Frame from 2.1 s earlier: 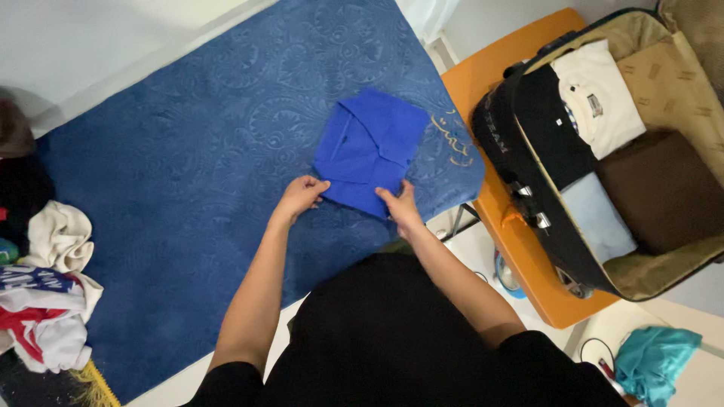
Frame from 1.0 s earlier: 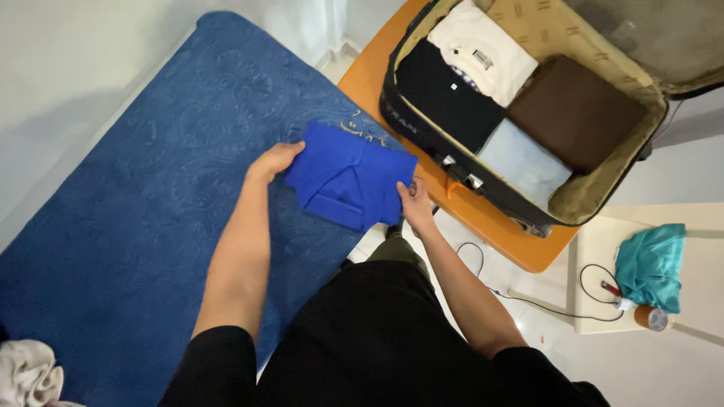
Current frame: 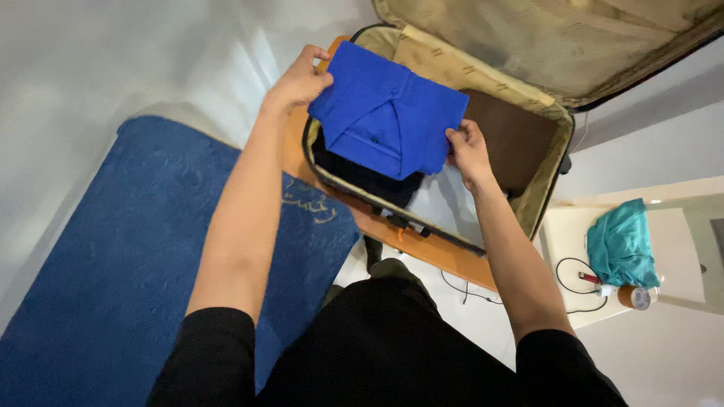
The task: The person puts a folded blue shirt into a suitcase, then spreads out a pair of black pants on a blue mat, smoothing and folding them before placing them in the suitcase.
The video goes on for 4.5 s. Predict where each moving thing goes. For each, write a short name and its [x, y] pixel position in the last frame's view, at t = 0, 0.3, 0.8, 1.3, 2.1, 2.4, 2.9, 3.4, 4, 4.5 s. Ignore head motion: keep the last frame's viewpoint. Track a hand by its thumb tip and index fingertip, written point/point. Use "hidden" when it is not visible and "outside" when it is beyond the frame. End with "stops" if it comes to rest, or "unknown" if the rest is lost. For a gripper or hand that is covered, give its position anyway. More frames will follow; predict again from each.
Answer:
folded blue polo shirt: [388, 111] [419, 88] [404, 94] [397, 98] [397, 91] [395, 89] [378, 76] [378, 76] [378, 76] [389, 88]
left hand: [329, 79]/[327, 61] [359, 61]/[368, 57] [355, 83]/[361, 70] [352, 80]/[350, 74] [379, 73]/[372, 46] [378, 73]/[371, 47] [426, 118]/[436, 91] [424, 123]/[434, 101] [413, 136]/[420, 107] [356, 97]/[344, 76]
right hand: [448, 129]/[450, 125] [469, 102]/[470, 100] [443, 114]/[465, 98] [436, 119]/[442, 100] [381, 105]/[386, 72] [380, 105]/[387, 71] [404, 150]/[414, 127] [423, 167]/[427, 138] [419, 139]/[430, 109] [431, 110]/[433, 88]

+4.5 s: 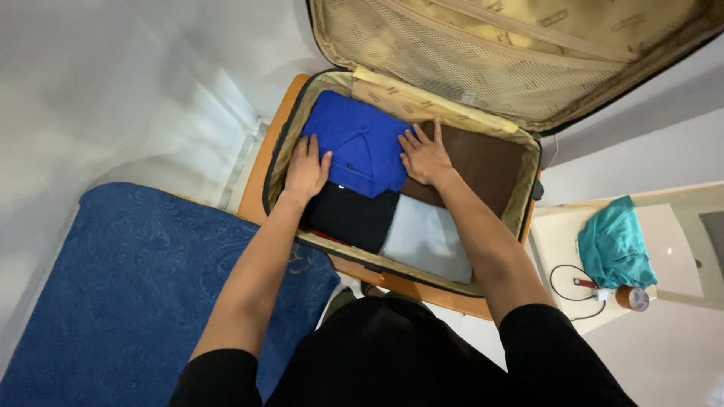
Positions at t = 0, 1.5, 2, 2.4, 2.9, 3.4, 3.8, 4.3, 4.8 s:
folded blue polo shirt: [359, 141] [359, 162] stops
left hand: [328, 153]/[313, 135] [316, 198]/[305, 178] [312, 233]/[294, 236] [299, 215]/[304, 211] [296, 222]/[299, 220] [298, 220]/[295, 222] [301, 226]/[298, 226] [301, 229]/[298, 231] [294, 236]/[293, 234]
right hand: [402, 156]/[401, 135] [343, 203]/[336, 179] [361, 263]/[356, 266] [366, 259]/[369, 253] [372, 254]/[364, 247] [373, 257]/[369, 253] [373, 265]/[371, 258] [378, 276]/[376, 272] [369, 272]/[369, 261]

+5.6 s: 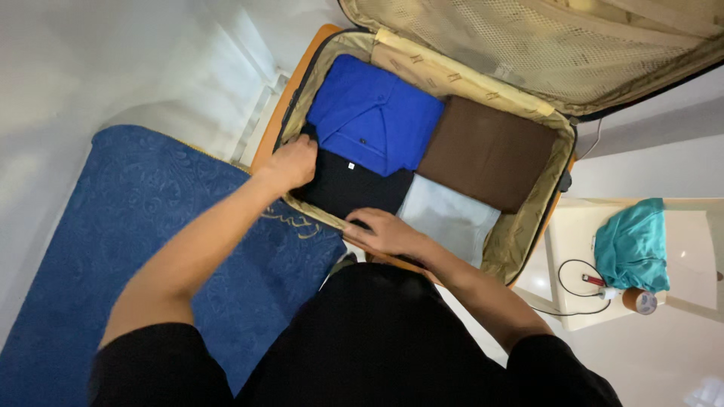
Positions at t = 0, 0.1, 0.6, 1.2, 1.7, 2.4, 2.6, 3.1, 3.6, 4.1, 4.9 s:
left hand: [309, 171]/[309, 160] [317, 158]/[307, 142] [288, 139]/[285, 116] [294, 128]/[285, 112] [283, 158]/[272, 148] [249, 354]/[237, 351] [250, 403]/[236, 404] outside outside outside outside
right hand: [345, 240]/[346, 220] [356, 227]/[358, 224] [477, 195]/[482, 183] [533, 202]/[540, 191] [531, 204]/[561, 187] [346, 268]/[337, 259] [328, 295]/[321, 292] outside outside outside outside

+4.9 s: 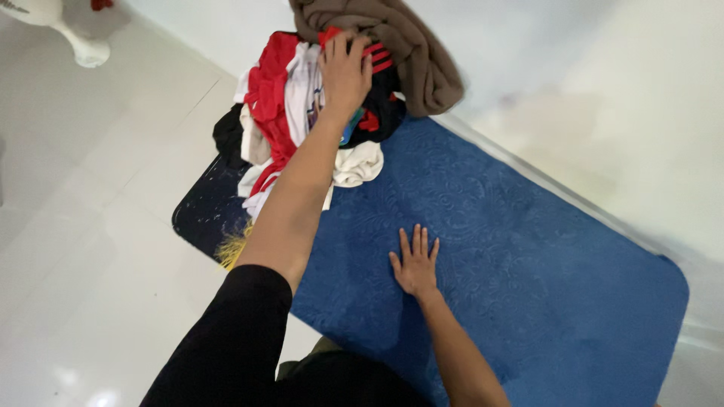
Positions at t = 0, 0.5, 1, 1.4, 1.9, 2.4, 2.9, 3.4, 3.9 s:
black pants: [228, 133] [228, 133] [228, 133] [228, 133] [228, 133] [228, 133] [228, 133] [243, 117] [295, 163]
red shorts: [330, 36] [340, 47] [414, 184] [412, 193] stops
black garment with red stripes: [381, 90] [363, 90] [395, 125] stops
red and white jersey: [281, 102] [281, 102] [281, 102] [281, 102] [290, 116] [302, 119] [334, 156] stops
left hand: [369, 59]/[366, 41] [359, 59]/[319, 42] [391, 221]/[393, 207] [334, 136]/[334, 118] [302, 135]/[256, 114] [351, 175]/[343, 169] [254, 147]/[242, 137] [273, 144]/[250, 138] [373, 209]/[362, 206]

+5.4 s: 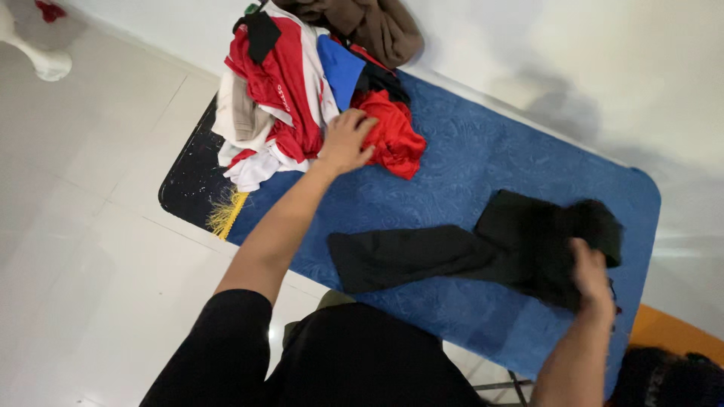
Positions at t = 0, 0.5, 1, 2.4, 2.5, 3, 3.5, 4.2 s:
red shorts: [391, 136] [388, 141] [253, 180] [252, 194] [252, 194] [226, 194] [239, 206] [223, 242]
black garment with red stripes: [381, 79] [381, 79] [381, 79] [393, 123] [393, 148] [327, 190] [255, 198] [209, 236]
left hand: [371, 147]/[372, 118] [380, 136]/[376, 121] [226, 140]/[189, 118] [371, 169]/[368, 156] [363, 194]/[368, 181] [255, 209]/[227, 196] [225, 196]/[225, 188] [167, 254]/[175, 242]
right hand: [577, 240]/[576, 247] [500, 265]/[536, 240] [498, 259]/[533, 234] [465, 232]/[500, 205] [434, 226]/[461, 191] [328, 210]/[321, 191] [248, 167]/[235, 173] [260, 169]/[235, 160]

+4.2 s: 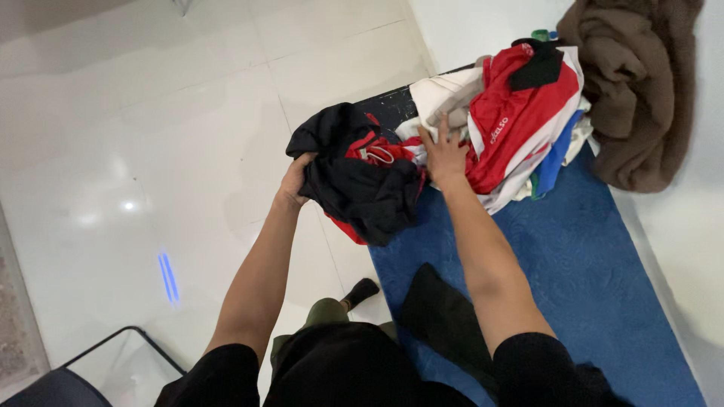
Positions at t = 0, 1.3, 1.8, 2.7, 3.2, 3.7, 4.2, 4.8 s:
black pants: [458, 328] [458, 328] outside [522, 396] [507, 373] [496, 380] [504, 375] outside
red shorts: [360, 187] [370, 123] stops
black garment with red stripes: [360, 175] [379, 163] stops
left hand: [314, 151]/[325, 146] [412, 234]/[417, 214] [475, 402]/[502, 379] [536, 306]/[533, 309] [504, 279]/[495, 254] [477, 266]/[477, 262] [505, 297]/[509, 308] [552, 289]/[553, 275]
right hand: [431, 152]/[422, 127] [464, 301]/[483, 280] outside outside outside outside [463, 399]/outside outside

